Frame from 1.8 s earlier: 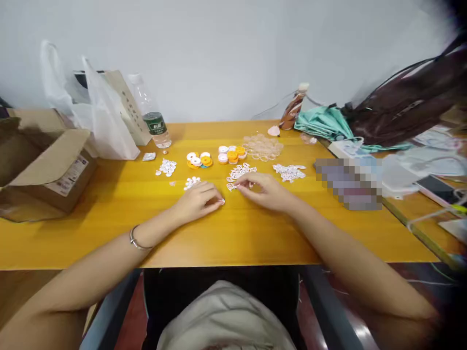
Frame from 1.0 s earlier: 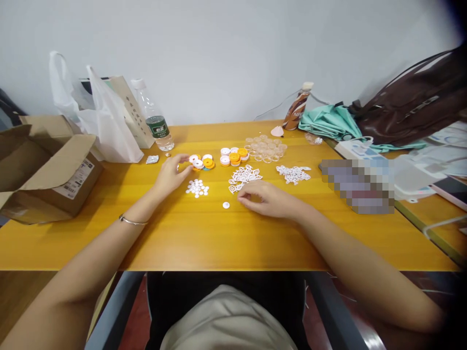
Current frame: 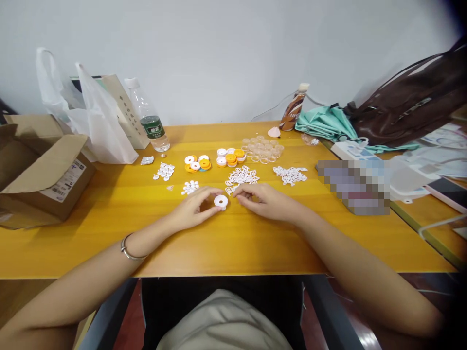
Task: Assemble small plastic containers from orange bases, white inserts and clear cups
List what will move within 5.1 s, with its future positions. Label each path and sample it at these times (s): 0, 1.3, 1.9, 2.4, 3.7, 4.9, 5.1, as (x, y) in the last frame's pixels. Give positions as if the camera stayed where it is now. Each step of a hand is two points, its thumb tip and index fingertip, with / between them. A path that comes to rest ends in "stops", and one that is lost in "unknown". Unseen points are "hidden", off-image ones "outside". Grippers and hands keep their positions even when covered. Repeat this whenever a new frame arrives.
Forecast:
white round base with center hole: (220, 201) (222, 204) (221, 214) stops
left hand: (221, 209)/(225, 194) (219, 213)/(229, 196) (194, 187)/(197, 180) (166, 187)/(166, 186) (166, 190)/(165, 189) (177, 188)/(178, 189) (176, 188)/(177, 188)
right hand: (239, 199)/(234, 202) (233, 203)/(230, 200) (231, 206)/(231, 209) (229, 203)/(229, 203) (224, 215)/(226, 204) stops

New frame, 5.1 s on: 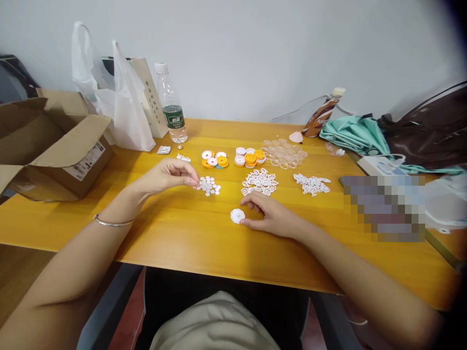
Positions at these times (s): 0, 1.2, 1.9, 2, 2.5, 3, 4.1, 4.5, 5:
small white plastic insert: (198, 185) (236, 209) stops
left hand: (197, 182)/(197, 182) (237, 211)/(238, 214) (230, 210)/(235, 208) (227, 212)/(233, 205) (228, 216)/(235, 207) (228, 217)/(236, 210) (227, 219)/(237, 213) (226, 219)/(236, 214) (229, 222)/(235, 215)
right hand: (244, 220)/(242, 208) (237, 218)/(237, 209) (237, 218)/(237, 209) (237, 218)/(237, 208) (239, 214)/(239, 207) (239, 215)/(238, 211) (239, 215)/(236, 213) stops

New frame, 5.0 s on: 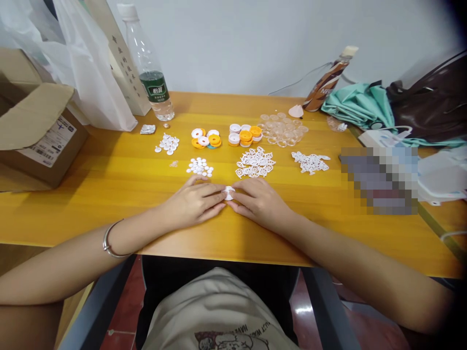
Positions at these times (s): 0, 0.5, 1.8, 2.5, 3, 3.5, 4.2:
left hand: (222, 206)/(228, 198) (224, 208)/(228, 197) (208, 175)/(211, 173) (203, 169)/(203, 169) (220, 191)/(224, 191) (218, 195)/(232, 190) (214, 195)/(225, 191)
right hand: (232, 201)/(231, 199) (232, 200)/(232, 199) (232, 197)/(230, 188) (231, 199)/(229, 191) (230, 202)/(224, 191) (230, 203)/(222, 187) (229, 203)/(224, 185)

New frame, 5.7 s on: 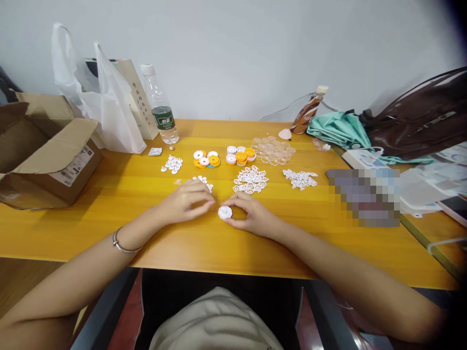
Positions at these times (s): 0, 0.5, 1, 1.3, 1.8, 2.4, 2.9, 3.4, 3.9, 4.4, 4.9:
small white disc: hidden hidden (218, 196) (226, 205) (230, 212) (228, 215) (229, 215) (228, 216) (228, 218) hidden hidden
left hand: (210, 204)/(215, 204) (205, 194)/(208, 192) (217, 197)/(218, 196) (227, 204)/(226, 207) (225, 218)/(228, 204) (227, 224)/(226, 210) (227, 223)/(226, 210) (227, 222)/(225, 212) (227, 222)/(225, 212) (225, 220)/(227, 210) (223, 212)/(231, 200)
right hand: (226, 218)/(221, 209) (231, 207)/(226, 195) (235, 203)/(230, 194) (229, 212)/(225, 207) (231, 214)/(230, 212) (228, 219)/(228, 214) (230, 219)/(228, 215) (233, 220)/(228, 219) (232, 222)/(232, 223) (232, 217)/(229, 216) (231, 210)/(228, 199)

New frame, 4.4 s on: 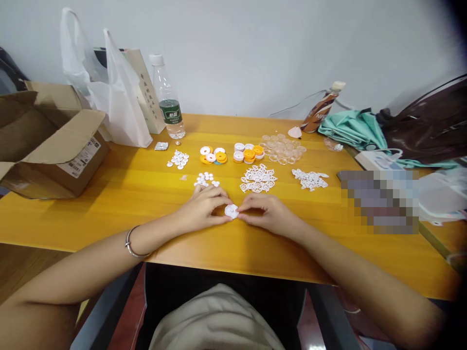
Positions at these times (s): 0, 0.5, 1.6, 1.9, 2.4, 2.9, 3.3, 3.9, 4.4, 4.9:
white round base with center hole: (231, 211) (233, 206) (234, 199) (236, 196) (237, 198) (236, 197) (238, 196) (239, 198) (240, 200) hidden
orange round base: (249, 154) (249, 154) (249, 154) (249, 154) (252, 148) (222, 176) (230, 187) (234, 195) (235, 199) (235, 205)
left hand: (232, 218)/(234, 208) (230, 210)/(239, 198) (230, 199)/(229, 192) (236, 166)/(238, 162) (254, 151)/(254, 142) (217, 178)/(226, 167) (225, 192)/(232, 181) (229, 201)/(242, 189) (231, 204)/(247, 194) (232, 208)/(247, 201)
right hand: (239, 216)/(236, 214) (239, 208)/(236, 197) (237, 208)/(231, 191) (238, 206)/(233, 188) (239, 209)/(235, 190) (238, 207)/(234, 189) (239, 206)/(235, 187) (238, 206)/(233, 188) (237, 207)/(238, 193) (237, 210)/(236, 199)

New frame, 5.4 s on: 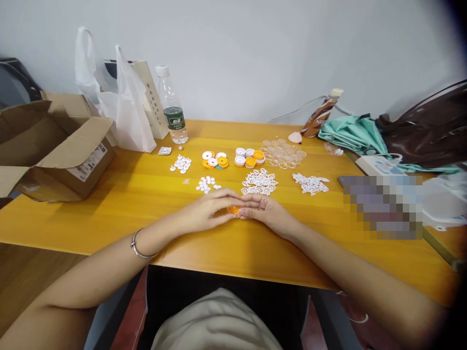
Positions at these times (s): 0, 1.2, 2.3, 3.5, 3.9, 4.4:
white lattice insert: hidden (295, 177) (245, 198) (234, 186) stops
left hand: (237, 217)/(250, 205) (231, 218)/(242, 210) (239, 208)/(245, 192) (232, 194)/(236, 179) (232, 195)/(238, 179) (231, 195)/(240, 179)
right hand: (241, 212)/(237, 203) (293, 179)/(295, 180) (246, 198)/(247, 199) (272, 190)/(273, 191) (270, 195)/(275, 194) (267, 186)/(265, 183)

